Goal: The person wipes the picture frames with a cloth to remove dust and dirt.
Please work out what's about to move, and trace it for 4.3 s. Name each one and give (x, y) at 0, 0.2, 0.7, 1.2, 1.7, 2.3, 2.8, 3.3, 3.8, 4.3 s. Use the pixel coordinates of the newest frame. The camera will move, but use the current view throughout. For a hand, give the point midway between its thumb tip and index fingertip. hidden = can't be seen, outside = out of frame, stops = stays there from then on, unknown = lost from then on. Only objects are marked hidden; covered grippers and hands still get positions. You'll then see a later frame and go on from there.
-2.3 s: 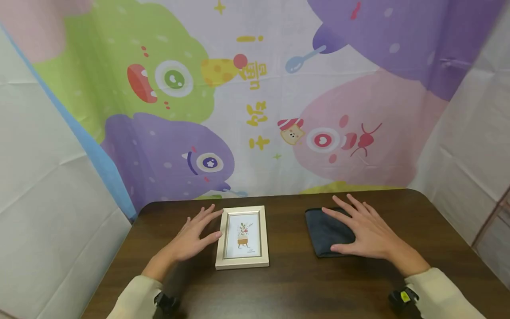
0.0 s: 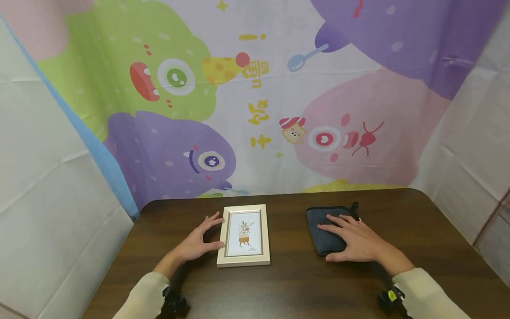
dark gray cleaning cloth: (331, 230) (331, 230) (331, 230) (331, 230) (331, 227) (331, 223) (330, 212) (320, 209) (311, 207) (294, 203)
right hand: (314, 237) (315, 237) (315, 237) (315, 236) (321, 226) (323, 220) (323, 209) (315, 205) (307, 203) (291, 200)

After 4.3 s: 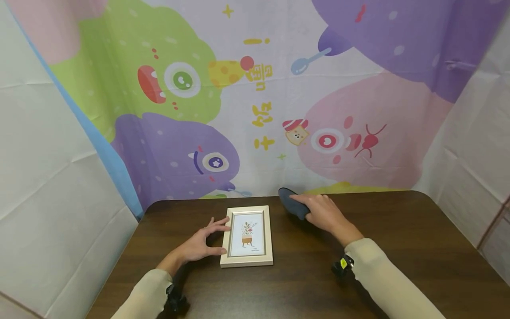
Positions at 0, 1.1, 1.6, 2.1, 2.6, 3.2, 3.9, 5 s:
dark gray cleaning cloth: (297, 205) (276, 206) (272, 212) (272, 215) (271, 216) (272, 226) (273, 242) (274, 248)
right hand: (294, 201) (274, 203) (268, 210) (265, 216) (265, 218) (266, 228) (268, 246) (269, 251)

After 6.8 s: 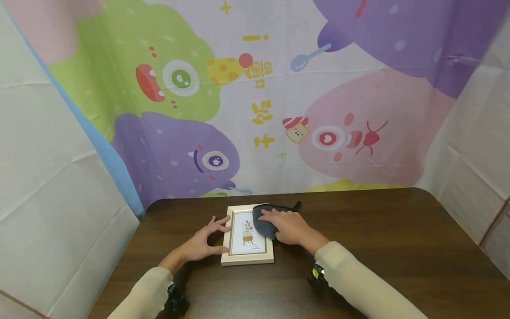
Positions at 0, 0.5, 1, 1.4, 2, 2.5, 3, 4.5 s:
dark gray cleaning cloth: (271, 220) (271, 214) (271, 215) (272, 218) (272, 223) (273, 235) (275, 246) (272, 230)
right hand: (265, 222) (265, 215) (264, 216) (264, 219) (265, 225) (267, 239) (268, 251) (266, 232)

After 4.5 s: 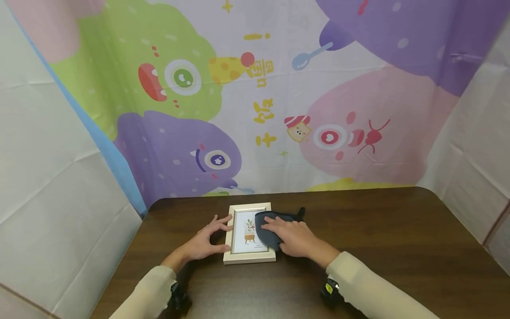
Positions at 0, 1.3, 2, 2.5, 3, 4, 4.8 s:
dark gray cleaning cloth: (274, 229) (275, 204) (280, 213) (279, 215) (280, 220) (283, 244) (284, 248)
right hand: (268, 231) (273, 200) (273, 201) (273, 202) (273, 208) (274, 230) (275, 234)

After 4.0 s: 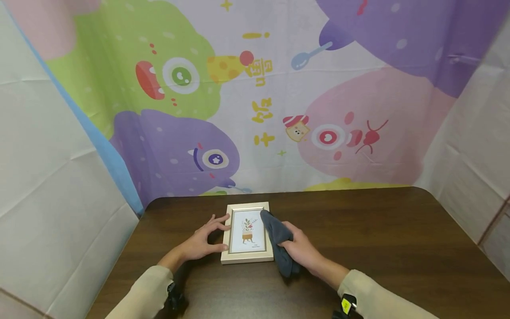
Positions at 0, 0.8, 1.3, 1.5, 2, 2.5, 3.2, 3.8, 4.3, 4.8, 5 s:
dark gray cleaning cloth: (280, 244) (282, 248) (281, 236) (279, 232) (278, 220) (278, 211) (279, 213) (279, 222) (280, 233) (281, 242) (282, 242)
right hand: (272, 230) (273, 234) (272, 224) (272, 220) (272, 208) (273, 201) (272, 203) (273, 211) (273, 222) (274, 230) (274, 231)

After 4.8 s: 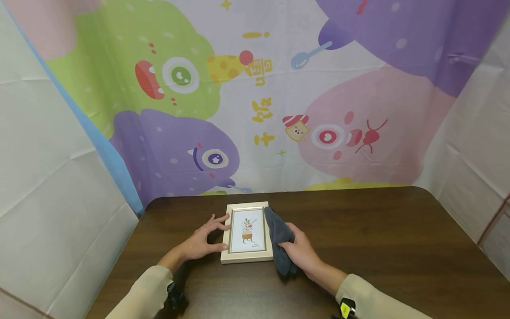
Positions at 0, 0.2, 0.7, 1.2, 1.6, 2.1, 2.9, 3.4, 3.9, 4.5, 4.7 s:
dark gray cleaning cloth: (281, 242) (281, 242) (281, 241) (280, 235) (279, 228) (278, 218) (279, 212) (281, 205) (278, 198) (269, 191) (266, 191)
right hand: (274, 230) (274, 230) (273, 229) (273, 223) (272, 217) (272, 207) (274, 202) (276, 193) (274, 191) (272, 187) (269, 185)

